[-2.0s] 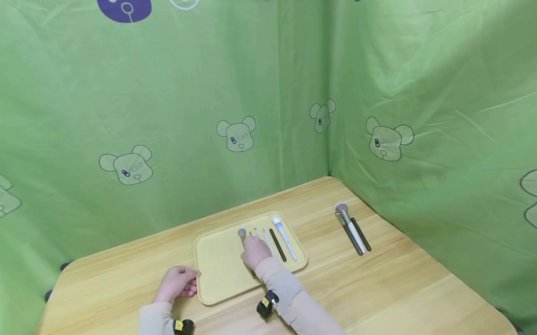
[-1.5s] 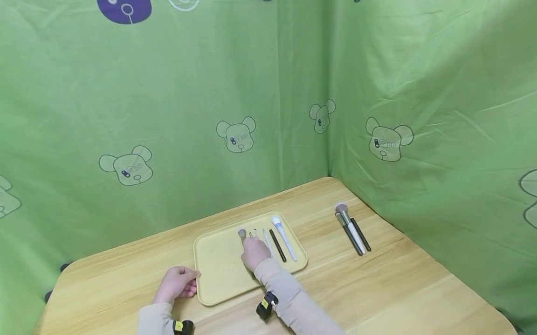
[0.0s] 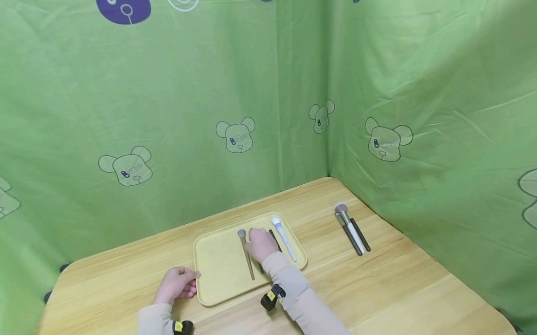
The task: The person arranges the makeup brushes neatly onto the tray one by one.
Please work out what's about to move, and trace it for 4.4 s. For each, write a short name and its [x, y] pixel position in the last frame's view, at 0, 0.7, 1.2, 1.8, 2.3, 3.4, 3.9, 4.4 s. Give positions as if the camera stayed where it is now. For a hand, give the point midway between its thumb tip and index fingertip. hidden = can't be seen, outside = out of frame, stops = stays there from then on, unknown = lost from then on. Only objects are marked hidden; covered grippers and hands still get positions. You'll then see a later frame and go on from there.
dark green-handled makeup brush: [348, 234] [348, 234] [348, 234] [348, 234] hidden [340, 224] stops
right hand: [263, 242] [281, 226] [298, 215] [326, 214] [347, 216] [355, 223] [353, 223] [349, 219]

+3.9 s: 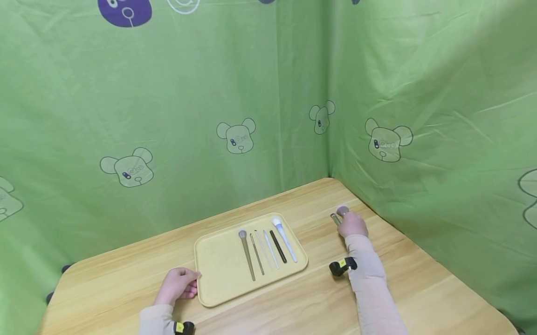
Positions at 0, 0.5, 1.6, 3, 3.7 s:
dark green-handled makeup brush: [339, 224] [338, 222] [324, 222] [258, 241] [240, 253]
right hand: [354, 224] [350, 220] [332, 218] [269, 235] [252, 246]

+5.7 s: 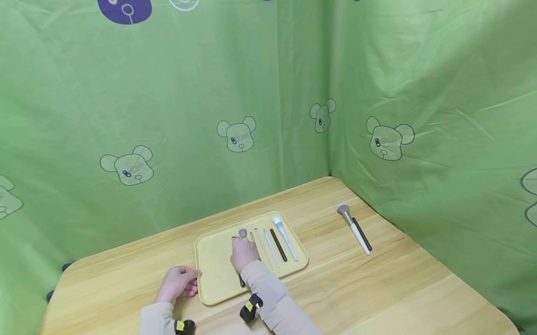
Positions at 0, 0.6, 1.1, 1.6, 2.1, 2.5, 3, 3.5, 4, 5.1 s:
right hand: [249, 250] [249, 248] [250, 248] [250, 245] [252, 244] [251, 248] [250, 249] [250, 249] [253, 244] [287, 219]

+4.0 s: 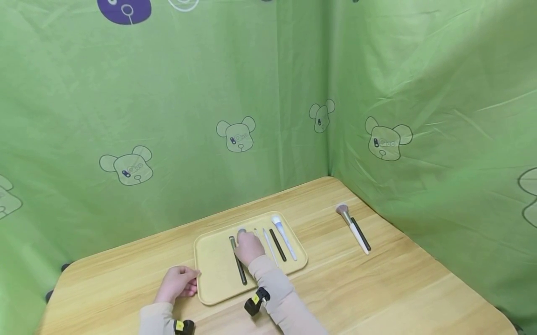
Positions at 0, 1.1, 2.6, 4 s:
right hand: [252, 244] [286, 218] [361, 220] [357, 222]

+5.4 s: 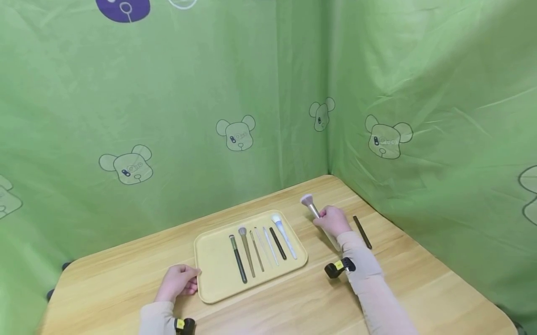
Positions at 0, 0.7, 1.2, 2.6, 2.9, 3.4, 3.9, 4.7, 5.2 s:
large white-handled powder brush: [321, 222] [286, 229] [254, 238] [222, 252] [225, 254] [226, 257] stops
right hand: [329, 219] [296, 226] [265, 234] [235, 248] stops

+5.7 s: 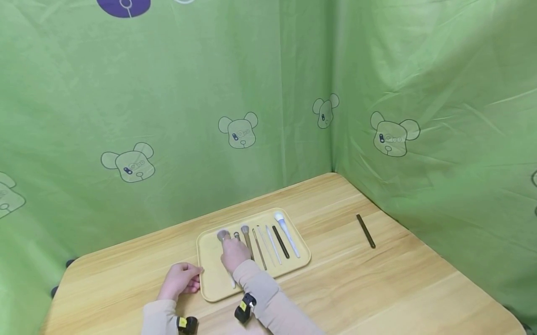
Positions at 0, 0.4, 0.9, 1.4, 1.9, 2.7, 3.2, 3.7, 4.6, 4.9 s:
right hand: [240, 244] [239, 244] [239, 245] [245, 242] [254, 237] [291, 221] [322, 215] [350, 212] [374, 222] [375, 224]

